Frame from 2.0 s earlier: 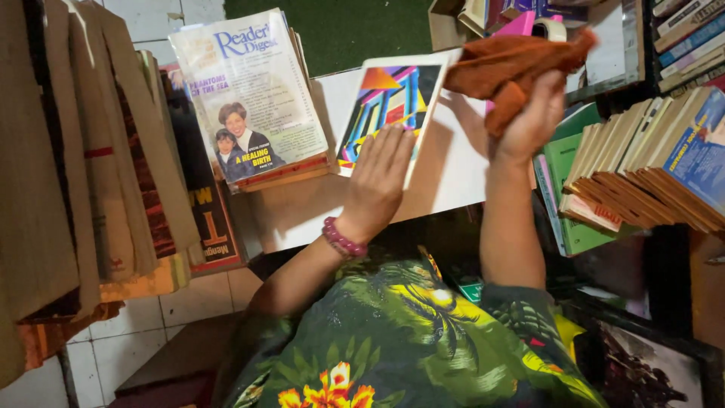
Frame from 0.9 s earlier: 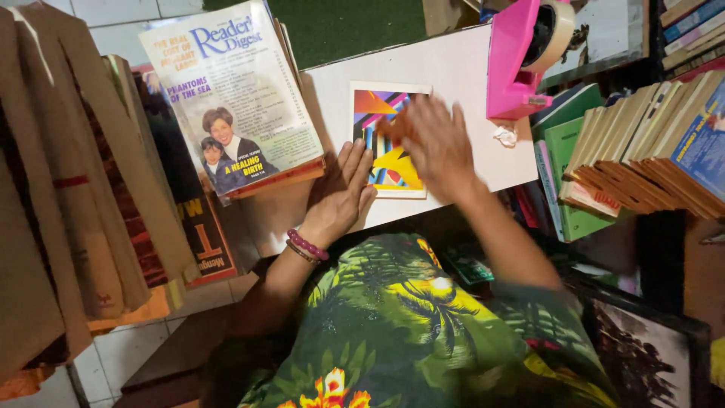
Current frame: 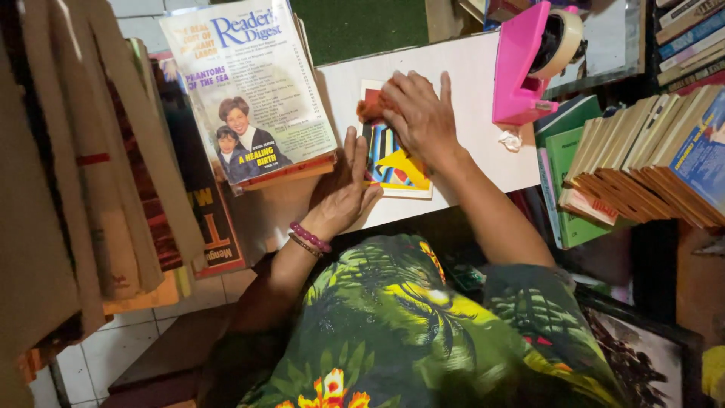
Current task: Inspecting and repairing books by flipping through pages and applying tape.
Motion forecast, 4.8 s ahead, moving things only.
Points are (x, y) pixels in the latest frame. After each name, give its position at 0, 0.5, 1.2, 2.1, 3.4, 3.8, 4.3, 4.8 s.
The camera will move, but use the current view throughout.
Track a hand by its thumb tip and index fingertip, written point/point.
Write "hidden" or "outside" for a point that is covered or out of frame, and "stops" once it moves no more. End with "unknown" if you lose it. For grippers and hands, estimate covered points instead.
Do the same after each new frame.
rust-orange cloth: (378, 107) (355, 113) (375, 100) (355, 99) (377, 148) (379, 168) (384, 170) (392, 177)
right hand: (384, 113)/(384, 84) (359, 117)/(359, 87) (382, 108)/(386, 84) (359, 108)/(370, 85) (380, 153)/(375, 147) (382, 178)/(372, 153) (376, 189)/(370, 161) (382, 202)/(372, 179)

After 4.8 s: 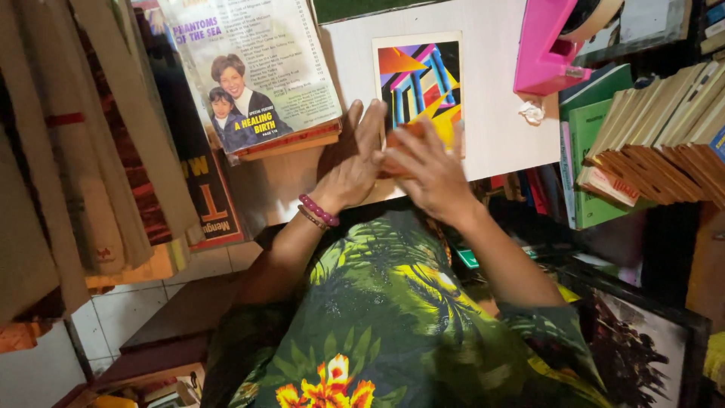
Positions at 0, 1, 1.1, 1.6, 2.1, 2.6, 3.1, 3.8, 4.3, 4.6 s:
small magazine with colorful abstract back cover: (419, 97) (418, 92) (418, 91) (418, 95) (418, 97) (420, 95) (423, 86) (441, 87) (435, 122) (449, 98)
rust-orange cloth: (403, 148) (444, 139) (442, 112) (438, 132) (440, 105) (478, 110) (445, 109) (416, 97) (472, 126) (392, 146)
left hand: (387, 155)/(383, 108) (404, 156)/(392, 110) (405, 157)/(393, 110) (400, 159)/(389, 112) (400, 159)/(390, 111) (419, 155)/(385, 112) (405, 154)/(418, 108) (422, 145)/(426, 144) (425, 131)/(445, 115) (414, 146)/(415, 143)
right hand: (392, 175)/(381, 149) (445, 139)/(450, 119) (443, 113)/(447, 98) (439, 142)/(453, 111) (436, 114)/(449, 89) (495, 89)/(481, 79) (476, 96)/(463, 80) (401, 150)/(407, 122) (513, 137)/(524, 77) (412, 156)/(415, 130)

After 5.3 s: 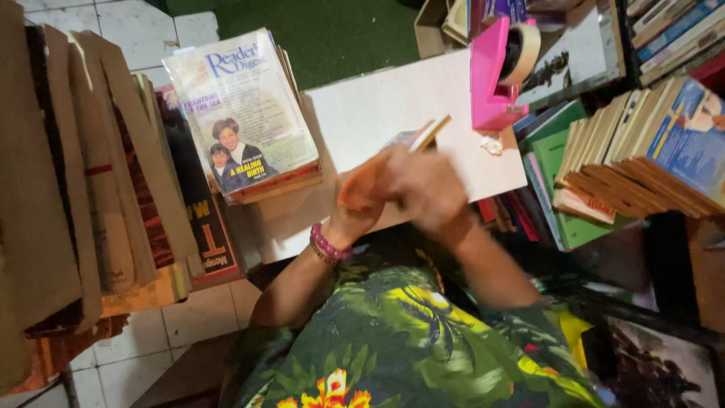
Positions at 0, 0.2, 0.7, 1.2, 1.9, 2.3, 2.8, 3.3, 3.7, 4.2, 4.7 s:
small magazine with colorful abstract back cover: (410, 147) (394, 169) (408, 153) (405, 157) (401, 156) (403, 166) (406, 153) (406, 163) (409, 162) (404, 161) (408, 156)
rust-orange cloth: (368, 184) (406, 151) (426, 172) (430, 147) (430, 151) (434, 188) (444, 166) (431, 156) (436, 163) (430, 155) (407, 179)
left hand: (388, 178)/(392, 154) (395, 174)/(407, 159) (398, 179)/(403, 158) (399, 174)/(410, 154) (387, 172)/(395, 155) (383, 205)/(391, 173) (385, 179)/(391, 159) (390, 184)/(397, 163) (393, 185)/(400, 162) (386, 185)/(393, 165) (386, 185)/(394, 163)
right hand: (395, 173)/(386, 181) (412, 150)/(414, 135) (366, 211)/(366, 189) (431, 138)/(435, 115) (455, 108)/(439, 118) (441, 147)/(439, 151) (476, 132)/(466, 125) (442, 124)/(447, 104) (440, 126)/(437, 112) (447, 122)/(449, 103) (415, 151)/(417, 156)

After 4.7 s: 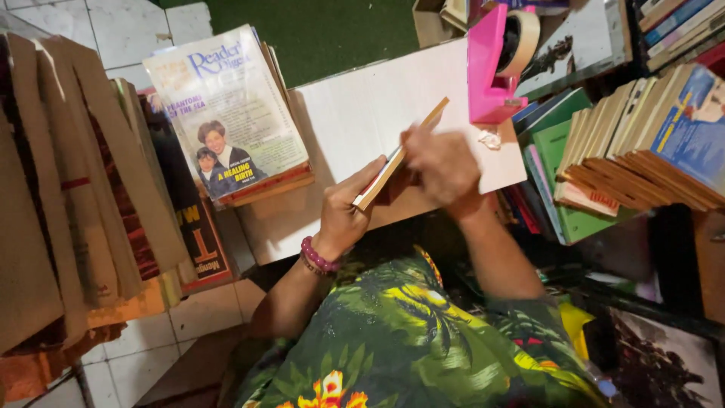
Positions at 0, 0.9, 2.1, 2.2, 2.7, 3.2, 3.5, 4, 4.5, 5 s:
small magazine with colorful abstract back cover: (400, 153) (392, 157) (394, 143) (386, 161) (397, 145) (384, 133) (405, 152) (393, 160) (400, 158) (390, 169)
rust-orange cloth: (400, 177) (421, 145) (375, 212) (407, 161) (416, 143) (413, 185) (429, 171) (421, 150) (419, 162) (404, 179)
left hand: (379, 184)/(385, 161) (379, 182)/(384, 161) (381, 179)/(381, 154) (379, 180)/(383, 157) (372, 181)/(377, 158) (366, 174)/(370, 167) (386, 202)/(380, 157) (387, 176)/(393, 153) (397, 183)/(396, 155) (392, 183)/(393, 156)
right hand: (408, 148)/(409, 153) (436, 117)/(435, 101) (375, 168)/(376, 175) (417, 122)/(418, 105) (365, 189)/(359, 174) (440, 142)/(428, 142) (448, 144)/(445, 153) (420, 152)/(417, 134) (358, 218)/(353, 205) (415, 143)/(405, 140)

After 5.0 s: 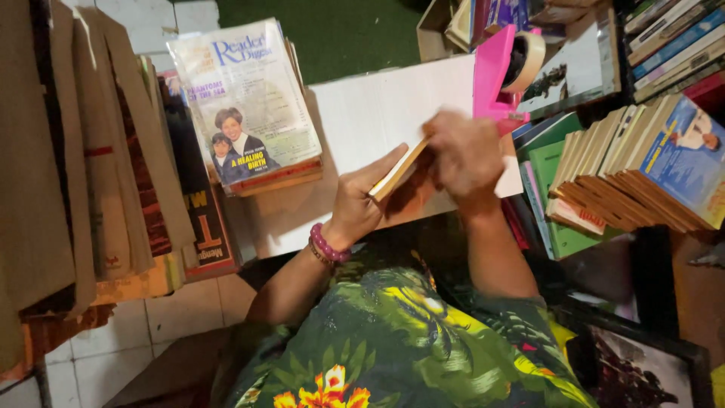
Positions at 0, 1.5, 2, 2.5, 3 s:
small magazine with colorful abstract back cover: (408, 160) (381, 159) (378, 152) (377, 150) (374, 144)
rust-orange cloth: (420, 170) (435, 77) (450, 64) (450, 67) (456, 88)
left hand: (404, 177)/(407, 151) (378, 118)/(336, 73) (390, 140)/(381, 100) (400, 185)/(404, 143) (449, 159)/(455, 139)
right hand: (433, 137)/(422, 135) (428, 92)/(451, 52) (436, 91)/(447, 59) (450, 111)/(451, 75) (525, 125)/(539, 113)

